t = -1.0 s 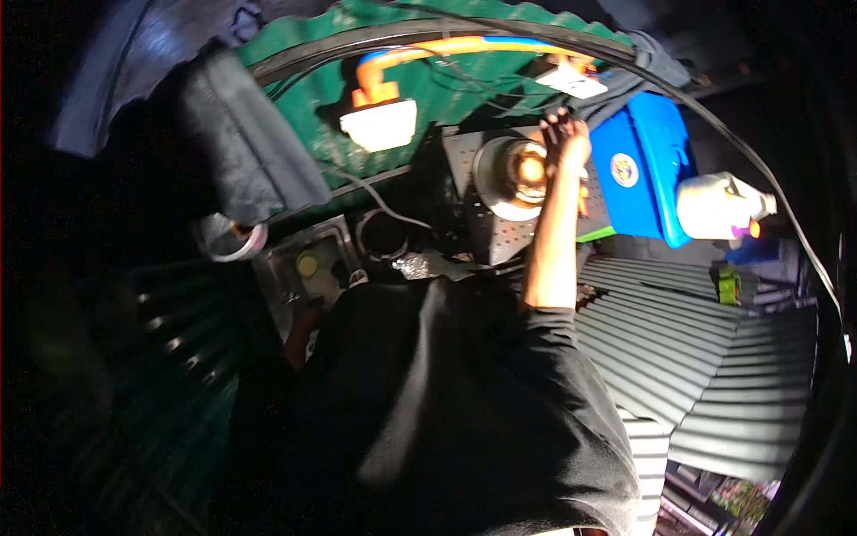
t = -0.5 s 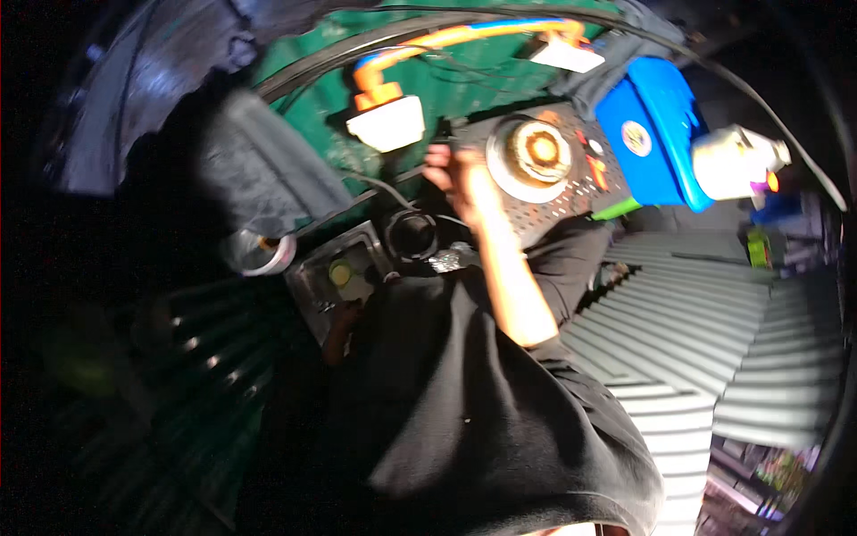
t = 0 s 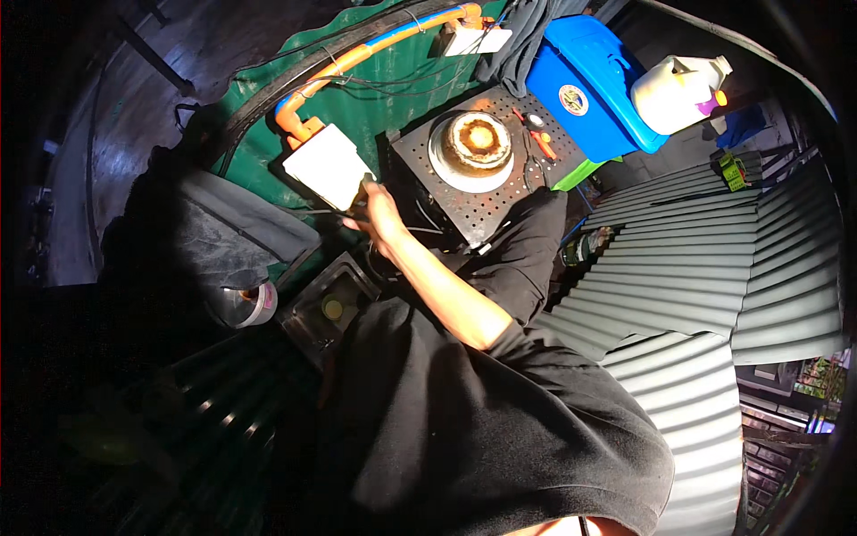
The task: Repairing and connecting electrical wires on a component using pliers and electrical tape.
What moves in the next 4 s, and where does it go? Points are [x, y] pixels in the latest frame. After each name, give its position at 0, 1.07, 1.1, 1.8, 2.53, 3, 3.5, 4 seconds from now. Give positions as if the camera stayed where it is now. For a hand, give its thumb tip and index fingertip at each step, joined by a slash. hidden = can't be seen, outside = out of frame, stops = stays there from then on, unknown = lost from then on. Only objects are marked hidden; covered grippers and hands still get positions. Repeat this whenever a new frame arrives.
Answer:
black power plug with cord: [362, 198] [456, 46] [465, 41] [416, 4] [479, 53] [469, 57] [463, 44] [453, 45]
small dark metallic component: hidden [374, 220] [379, 200] outside hidden hidden outside [435, 6]
left hand: [361, 315]/[360, 312] [365, 230]/[367, 213] [367, 204]/[371, 186] [370, 8]/outside [404, 9]/outside [420, 4]/outside outside [437, 1]/outside
right hand: [369, 180]/[355, 185] [464, 43]/[455, 47] [469, 38]/[457, 41] outside [485, 52]/[478, 52] [464, 44]/[469, 55] [456, 43]/[470, 43] [451, 46]/[471, 38]

